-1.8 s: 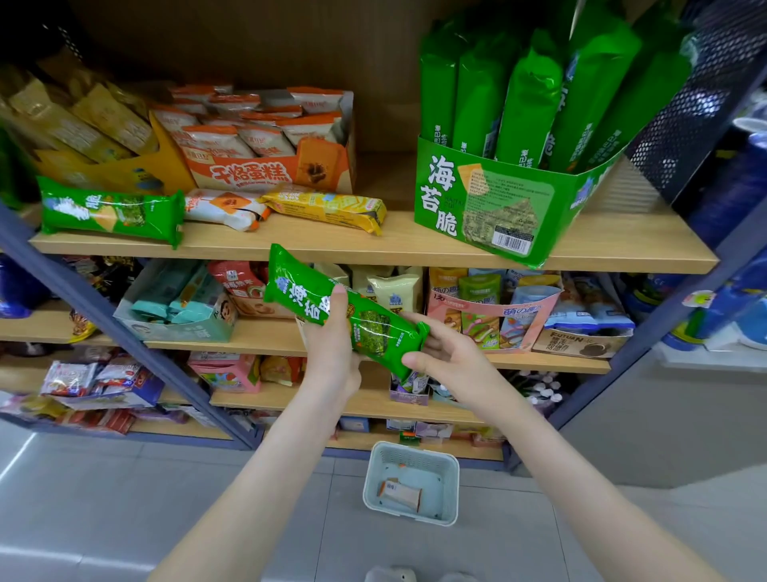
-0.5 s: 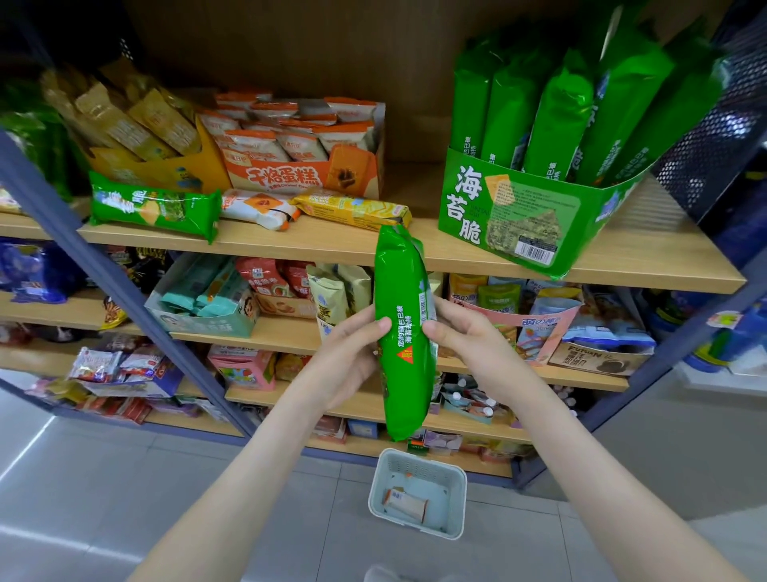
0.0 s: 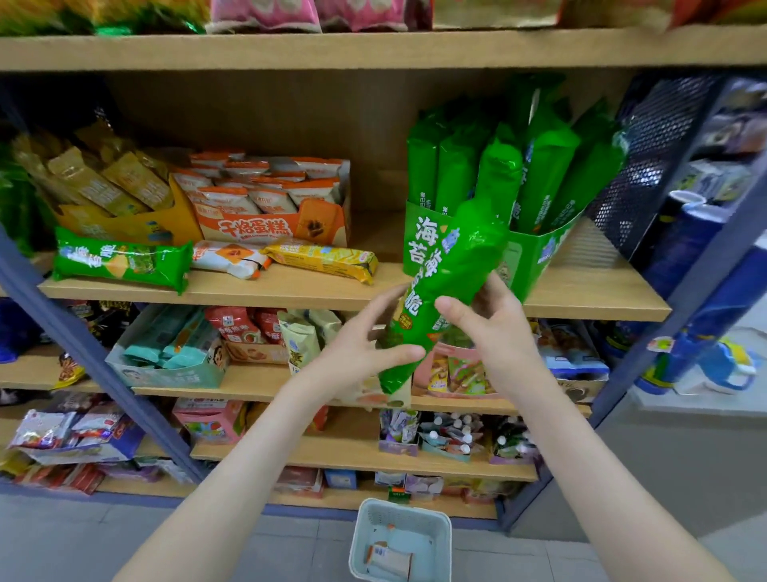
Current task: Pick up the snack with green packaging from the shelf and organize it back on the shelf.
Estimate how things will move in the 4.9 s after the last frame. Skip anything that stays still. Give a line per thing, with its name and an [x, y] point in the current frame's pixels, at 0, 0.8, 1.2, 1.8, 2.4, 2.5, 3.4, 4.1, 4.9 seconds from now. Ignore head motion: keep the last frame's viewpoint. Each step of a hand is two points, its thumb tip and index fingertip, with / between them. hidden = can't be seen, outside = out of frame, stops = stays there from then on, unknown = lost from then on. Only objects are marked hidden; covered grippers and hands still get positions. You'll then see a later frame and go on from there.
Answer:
green seaweed snack pack: [441, 294] [636, 169] [541, 175] [530, 183] [547, 184] stops
green seaweed snack pack: [497, 178] [497, 178] [485, 176] [471, 144] [391, 122] [398, 163] [399, 404] [399, 405] [370, 373]
green seaweed snack display box: [497, 254] [497, 254] [497, 254] [488, 266] [482, 264] [489, 264] stops
left hand: [429, 346]/[416, 284] [504, 206]/[490, 153] [499, 194]/[479, 140] [480, 165]/[454, 109] [411, 136]/[324, 138] [412, 185]/[319, 152] [424, 427]/[432, 361] [404, 431]/[409, 378] [369, 351]/[358, 361]
right hand: [433, 301]/[445, 269] [575, 209]/[614, 171] [521, 216]/[548, 170] [499, 232]/[559, 164] [524, 238]/[574, 167] [525, 250]/[585, 183] [448, 364]/[439, 352] [470, 373]/[472, 376] [444, 383]/[452, 369]

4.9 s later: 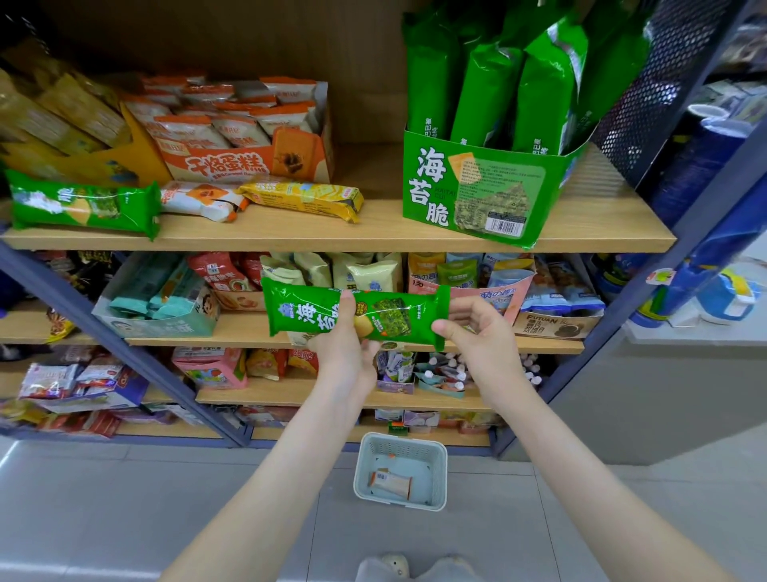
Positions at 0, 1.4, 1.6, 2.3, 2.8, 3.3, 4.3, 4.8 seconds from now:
green seaweed snack pack: [357, 316] [438, 287] [443, 280] [567, 159] [668, 131] [661, 111] [671, 30] [653, 53]
green seaweed snack display box: [482, 190] [482, 190] [482, 190] [482, 190] [499, 206] [516, 199] stops
left hand: [355, 293]/[344, 304] [419, 268]/[430, 268] [422, 275]/[429, 263] [445, 146]/[470, 114] [475, 187]/[503, 162] [498, 135]/[541, 83] [504, 114]/[501, 61] [511, 122]/[513, 59]
right hand: [432, 323]/[441, 308] [435, 298]/[438, 254] [442, 300]/[446, 249] [493, 193]/[524, 161] [592, 139]/[675, 113] [597, 159]/[657, 79] [579, 84]/[671, 29] [577, 98]/[655, 43]

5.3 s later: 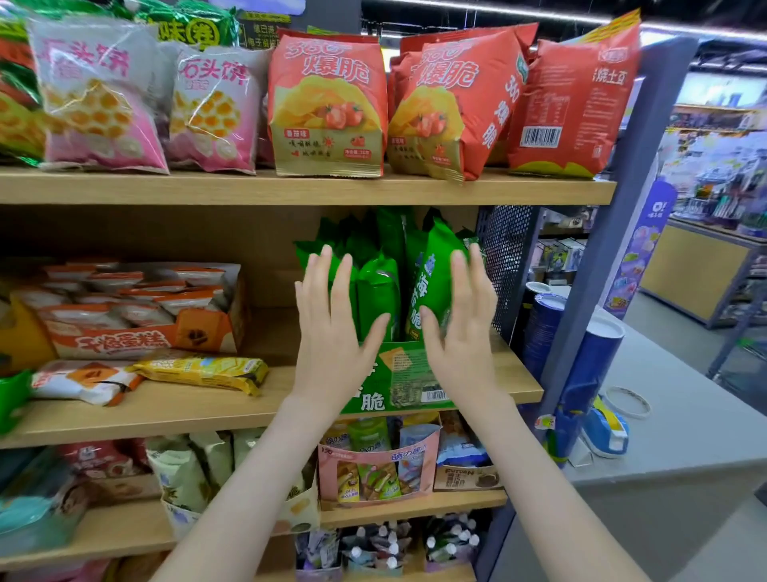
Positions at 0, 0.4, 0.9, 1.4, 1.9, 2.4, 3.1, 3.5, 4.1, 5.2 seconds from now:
green seaweed snack pack: [436, 282] [467, 276] [465, 288] stops
green seaweed snack pack: [378, 294] [378, 294] [385, 295] [389, 288] [392, 279] [435, 243] [300, 490] outside outside [179, 549]
left hand: [381, 308]/[347, 257] [363, 318]/[358, 273] [350, 332]/[351, 283] [349, 328]/[352, 282] [373, 340]/[355, 282] [374, 345]/[357, 282] [328, 485]/[314, 446] outside/[303, 546] outside/[306, 563] [188, 513]/[185, 510]
right hand: [426, 303]/[450, 245] [409, 325]/[419, 286] [370, 320]/[416, 284] [381, 308]/[413, 281] [375, 317]/[424, 270] [396, 292]/[436, 257] [322, 522]/[307, 460] [320, 493]/[312, 495] [350, 477]/[342, 492] [294, 517]/[284, 500]

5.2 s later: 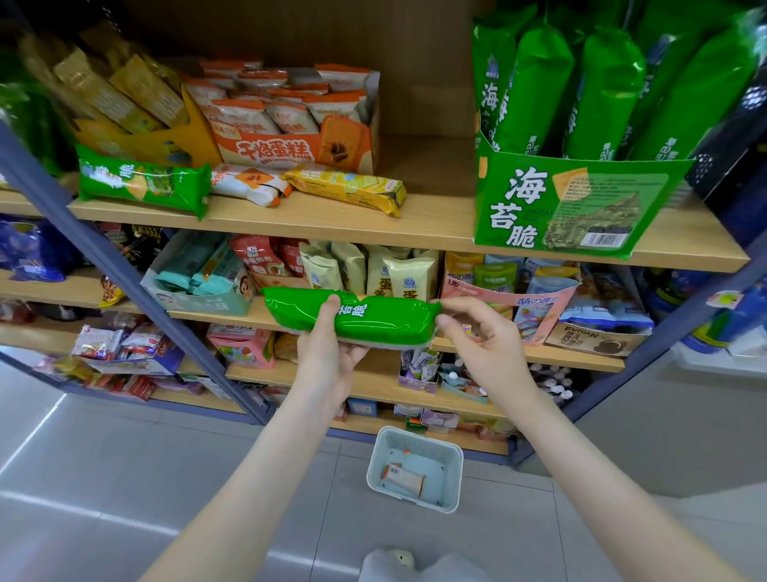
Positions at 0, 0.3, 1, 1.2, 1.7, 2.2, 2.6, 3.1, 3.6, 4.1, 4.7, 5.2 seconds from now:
green seaweed snack pack: [351, 317] [366, 306] [389, 280] [399, 284] [501, 230] [654, 92] [620, 100] [765, 38] [706, 48] [653, 44] [580, 91] [580, 91]
green seaweed snack pack: [532, 92] [532, 92] [532, 92] [532, 92] [532, 92] [532, 92] [532, 92] [532, 92] [532, 92] [528, 100] [525, 66] [519, 57]
left hand: [345, 300]/[338, 301] [349, 282]/[343, 290] [410, 293]/[400, 270] [418, 293]/[410, 274] [492, 295]/[496, 219] [550, 93]/[583, 46] [546, 89]/[549, 76] [509, 129]/[502, 86] [547, 136]/[532, 60] [545, 144]/[511, 62] [539, 88]/[525, 42] [546, 60]/[517, 5]
right hand: [438, 320]/[435, 302] [451, 312]/[460, 313] [429, 320]/[424, 282] [441, 319]/[426, 289] [462, 265]/[488, 230] [595, 136]/[633, 86] [577, 135]/[614, 82] [727, 37]/outside [634, 86]/[700, 27] [593, 94]/outside [550, 138]/[632, 55] [514, 166]/[571, 76]

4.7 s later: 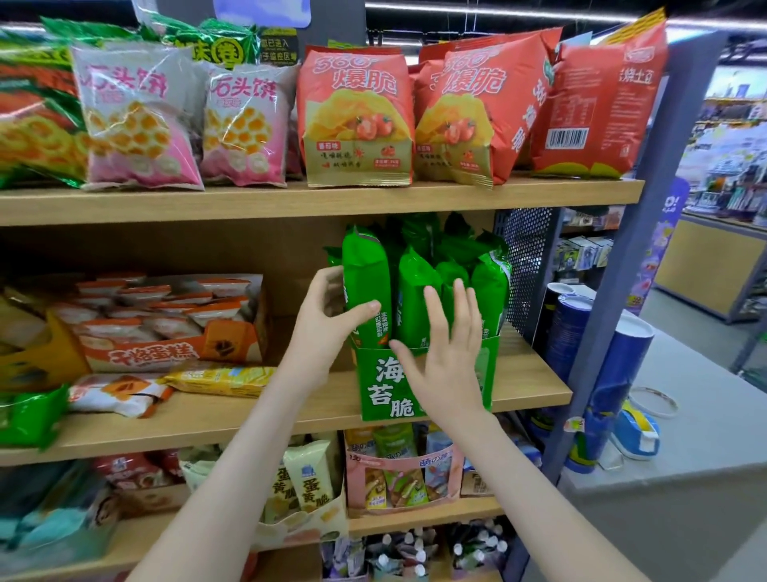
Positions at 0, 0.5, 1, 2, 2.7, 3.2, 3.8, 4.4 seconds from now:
green seaweed snack pack: [367, 286] [360, 282] [273, 267] [305, 531] [260, 518] [262, 533] [304, 548] [326, 502]
left hand: [377, 305]/[360, 274] [374, 291]/[349, 254] [269, 267]/[241, 238] [328, 548]/[321, 471] [230, 490]/[215, 513] [236, 502]/[224, 519] [273, 504]/[293, 493] [325, 497]/[296, 485]
right hand: [396, 335]/[431, 283] [377, 355]/[400, 290] [382, 354]/[394, 298] [359, 479]/[360, 488] [338, 568]/[330, 501] [353, 522]/[338, 488] outside/[311, 518] [309, 554]/[315, 471]

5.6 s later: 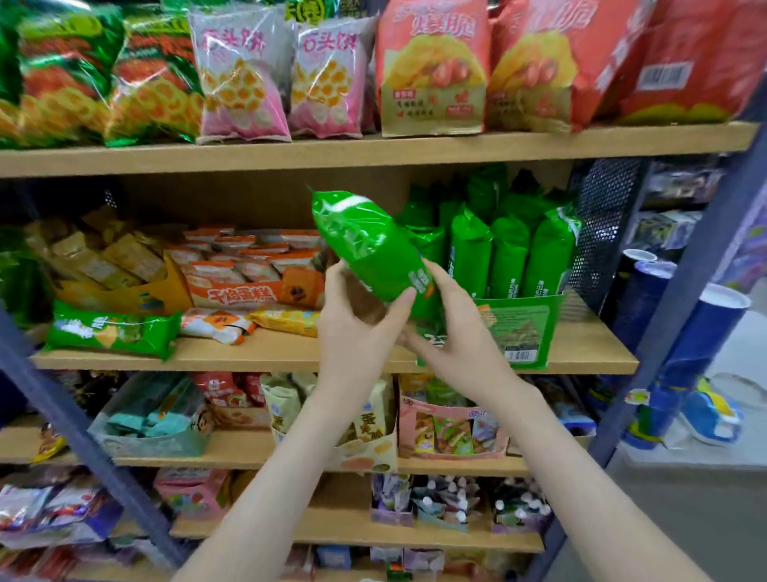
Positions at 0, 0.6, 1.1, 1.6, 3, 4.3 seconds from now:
green seaweed snack pack: [379, 254] [375, 226] [374, 222] [423, 230] [510, 252] [510, 252]
green seaweed snack display box: [491, 332] [491, 332] [491, 332] [491, 332] [464, 318] [498, 289]
left hand: [411, 293]/[377, 257] [393, 257]/[375, 223] [403, 247]/[377, 228] [425, 258]/[429, 225] [451, 316]/[453, 276] [369, 345]/[371, 321]
right hand: [394, 327]/[414, 260] [454, 323]/[465, 265] [453, 308]/[479, 252] [446, 302]/[475, 249] [508, 302]/[522, 245] [408, 340]/[400, 301]

